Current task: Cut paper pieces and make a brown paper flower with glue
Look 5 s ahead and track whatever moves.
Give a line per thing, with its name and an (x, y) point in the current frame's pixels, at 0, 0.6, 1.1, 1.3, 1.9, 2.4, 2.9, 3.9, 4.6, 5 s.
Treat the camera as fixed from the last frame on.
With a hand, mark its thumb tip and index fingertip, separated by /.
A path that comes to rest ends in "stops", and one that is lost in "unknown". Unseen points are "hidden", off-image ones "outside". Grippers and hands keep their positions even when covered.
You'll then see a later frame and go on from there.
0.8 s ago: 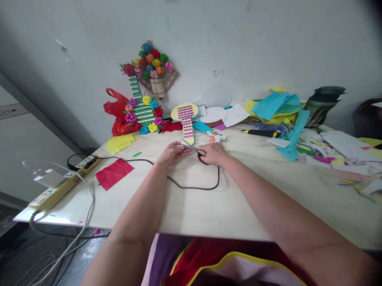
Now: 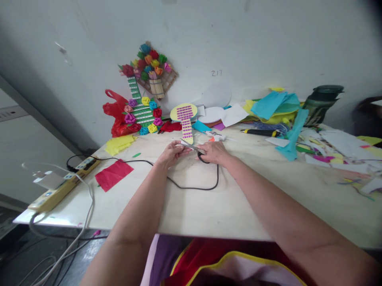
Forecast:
right hand: (197, 157)/(197, 149) (197, 157)/(197, 147) (197, 157)/(197, 147) (197, 157)/(197, 147) (198, 157)/(197, 146) (198, 156)/(198, 147) (197, 156)/(198, 149) (196, 155)/(199, 150) (199, 152)/(201, 149) (193, 150)/(193, 144)

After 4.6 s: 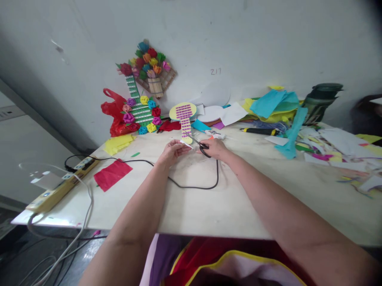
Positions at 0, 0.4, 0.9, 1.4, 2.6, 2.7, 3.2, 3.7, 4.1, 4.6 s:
black-handled scissors: (201, 145) (200, 143) (200, 144) (200, 143) (200, 139) (201, 139) (202, 137) (202, 138) (202, 138) (200, 144)
small white paper piece: (186, 144) (190, 146) (192, 148) (193, 148) (195, 144) (196, 144) (194, 145) (193, 146) (192, 144) (187, 144)
left hand: (185, 146)/(182, 144) (188, 146)/(185, 145) (190, 146)/(190, 147) (190, 145)/(189, 146) (197, 144)/(193, 150) (196, 143)/(192, 149) (189, 140)/(191, 143) (188, 142)/(190, 141) (186, 139)/(189, 140) (180, 137)/(183, 140)
right hand: (198, 151)/(200, 148) (192, 149)/(193, 143) (195, 151)/(192, 143) (195, 150)/(194, 143) (195, 148)/(195, 141) (195, 148)/(196, 140) (196, 144)/(196, 135) (196, 144)/(196, 136) (195, 144)/(197, 137) (195, 149)/(196, 143)

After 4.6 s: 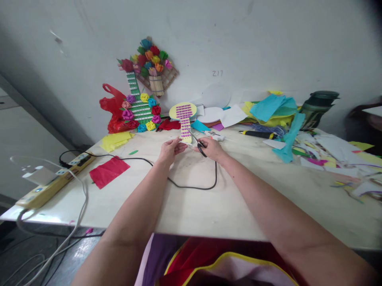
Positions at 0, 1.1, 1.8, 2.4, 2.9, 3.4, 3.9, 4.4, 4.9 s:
right hand: (194, 149)/(195, 143) (199, 157)/(198, 148) (199, 156)/(198, 149) (198, 156)/(198, 149) (198, 156)/(198, 150) (198, 156)/(198, 149) (198, 155)/(198, 150) stops

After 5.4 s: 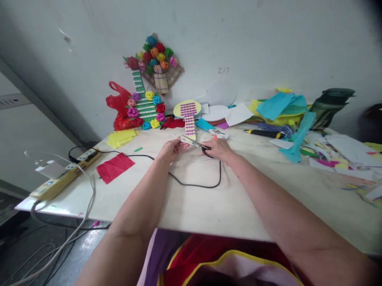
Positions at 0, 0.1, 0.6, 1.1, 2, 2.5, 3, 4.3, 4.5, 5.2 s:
small white paper piece: (186, 141) (186, 141) (186, 145) (188, 146) (195, 144) (194, 145) (187, 138) stops
left hand: (180, 138)/(184, 140) (180, 138)/(184, 141) (183, 136)/(185, 143) (186, 136)/(186, 144) (189, 138)/(189, 141) (189, 138)/(188, 142) (183, 136)/(183, 138) (179, 135)/(178, 136) stops
right hand: (202, 151)/(202, 148) (202, 150)/(203, 149) (203, 152)/(203, 147) (200, 149)/(198, 145) (194, 148)/(196, 142) (195, 146)/(196, 143) (195, 153)/(195, 149) stops

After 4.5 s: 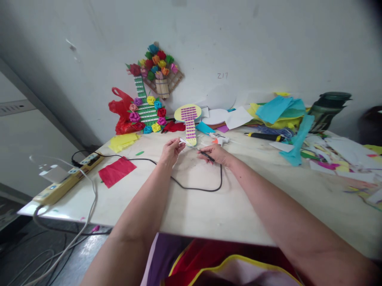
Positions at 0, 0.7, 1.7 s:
small white paper piece: (186, 143) (187, 143) (173, 139)
left hand: (180, 138)/(179, 140) (180, 138)/(178, 139) (170, 137)/(165, 135)

